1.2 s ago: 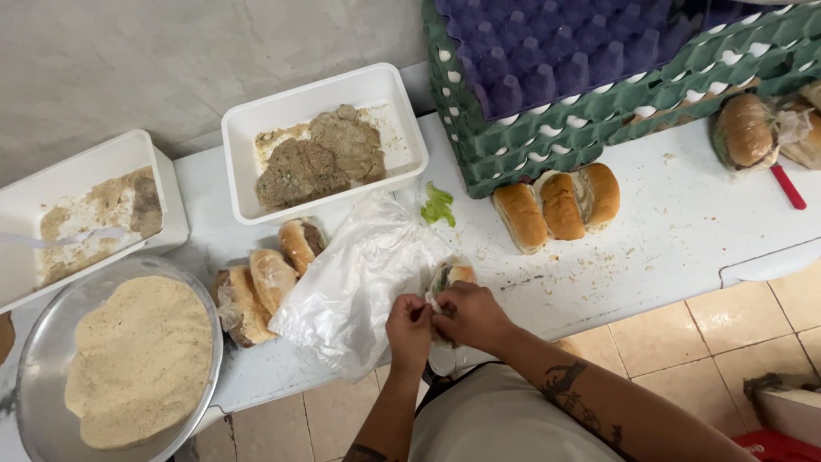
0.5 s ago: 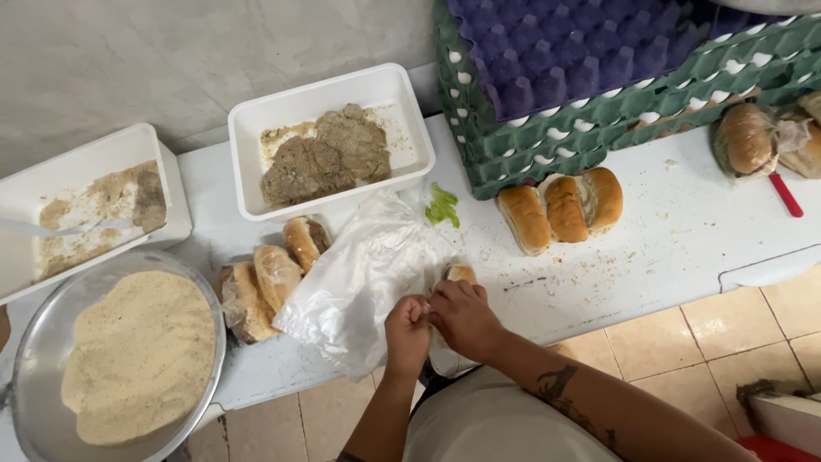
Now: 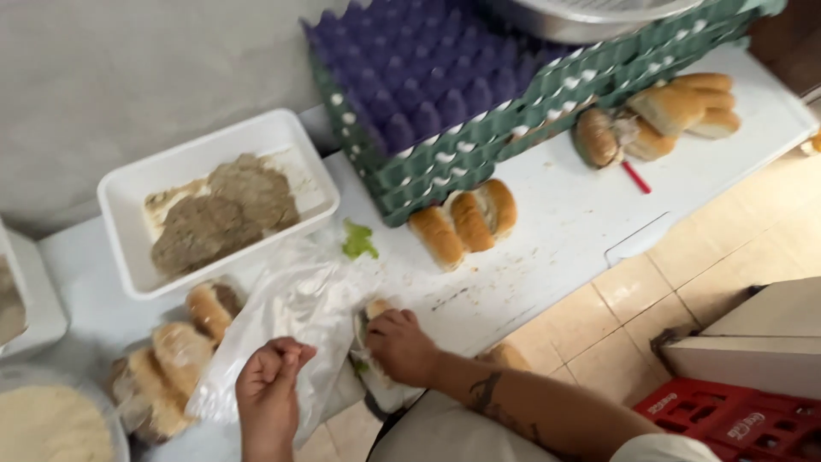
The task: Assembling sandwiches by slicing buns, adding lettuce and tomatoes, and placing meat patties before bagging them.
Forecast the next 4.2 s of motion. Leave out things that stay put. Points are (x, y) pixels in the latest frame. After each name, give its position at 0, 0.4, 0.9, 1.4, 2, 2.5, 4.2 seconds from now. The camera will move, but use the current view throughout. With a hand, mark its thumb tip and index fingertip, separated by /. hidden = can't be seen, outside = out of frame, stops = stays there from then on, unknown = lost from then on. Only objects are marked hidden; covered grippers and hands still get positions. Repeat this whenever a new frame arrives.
plastic-wrapped meat and lettuce sandwich: (377, 344) (379, 328) (419, 313) (371, 339) (365, 361) (392, 323) (565, 154)
left hand: (298, 355)/(286, 373) (339, 360)/(369, 349) (420, 337)/(422, 294) (394, 351)/(379, 315) (346, 384)/(331, 343) (382, 345)/(378, 297) unknown
right hand: (378, 356)/(374, 348) (390, 306)/(394, 329) (461, 296)/(434, 319) (447, 291)/(422, 308) (387, 345)/(357, 331) (404, 383)/(420, 278) (611, 149)/(615, 158)

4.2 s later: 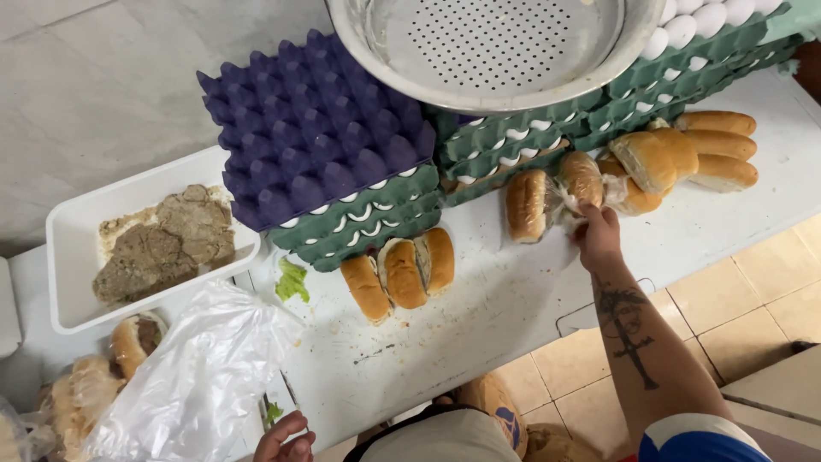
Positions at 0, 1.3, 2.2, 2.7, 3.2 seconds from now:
bunch of clear plastic bags: (192, 379) (192, 379) (192, 379) (202, 396) (226, 387)
sliced bread bun: (366, 287) (366, 287) (335, 307) (365, 310) (286, 351)
right hand: (583, 202)/(589, 211) (452, 293)/(454, 275) (323, 364)/(324, 354) (368, 327)/(370, 302) (230, 410)/(266, 378)

